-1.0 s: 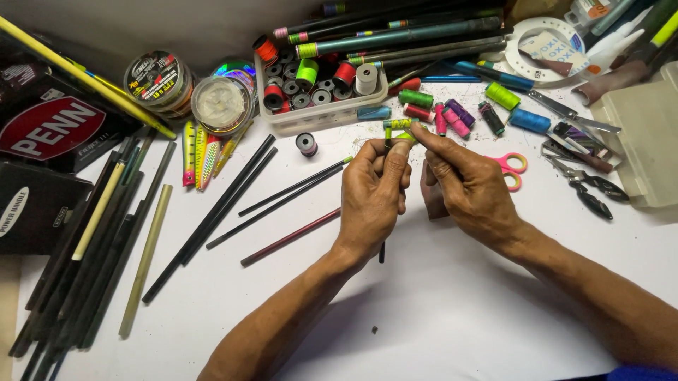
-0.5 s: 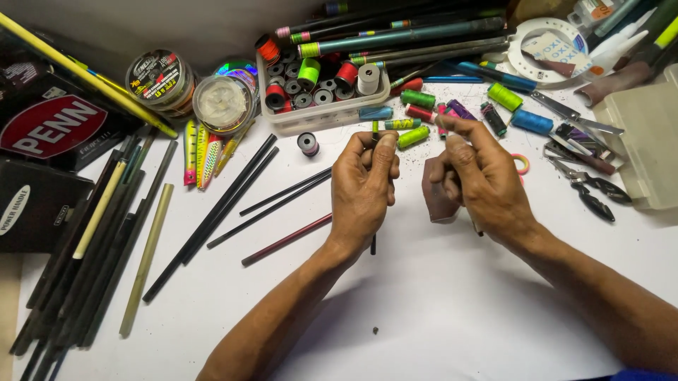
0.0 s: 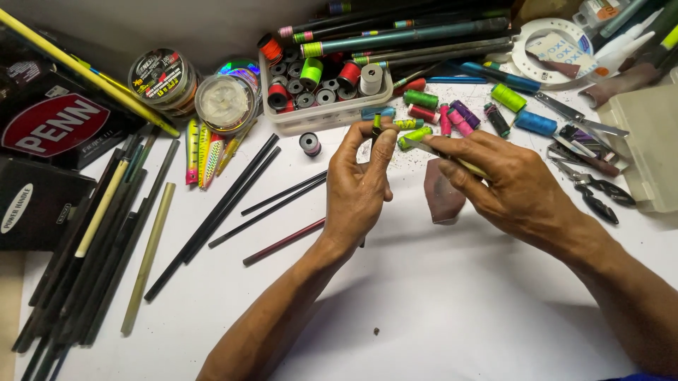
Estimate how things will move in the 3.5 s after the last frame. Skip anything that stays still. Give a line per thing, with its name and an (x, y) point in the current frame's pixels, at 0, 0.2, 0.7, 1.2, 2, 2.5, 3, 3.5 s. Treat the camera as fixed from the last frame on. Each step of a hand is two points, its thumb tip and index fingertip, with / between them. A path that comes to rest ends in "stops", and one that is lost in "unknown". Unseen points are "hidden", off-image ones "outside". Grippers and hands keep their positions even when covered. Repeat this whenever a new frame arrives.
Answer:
left hand: (391, 133)/(395, 132) (397, 134)/(402, 136) (405, 138)/(405, 141) (405, 141)/(410, 138) (392, 131)/(393, 133) (392, 132)/(389, 134) (398, 136)/(398, 138) (400, 137)/(402, 141)
right hand: (445, 169)/(426, 140) (447, 175)/(439, 140) (449, 172)/(455, 142) (448, 178)/(448, 157) (453, 187)/(448, 165) (464, 186)/(463, 158) (468, 181)/(465, 148) (467, 188)/(461, 159)

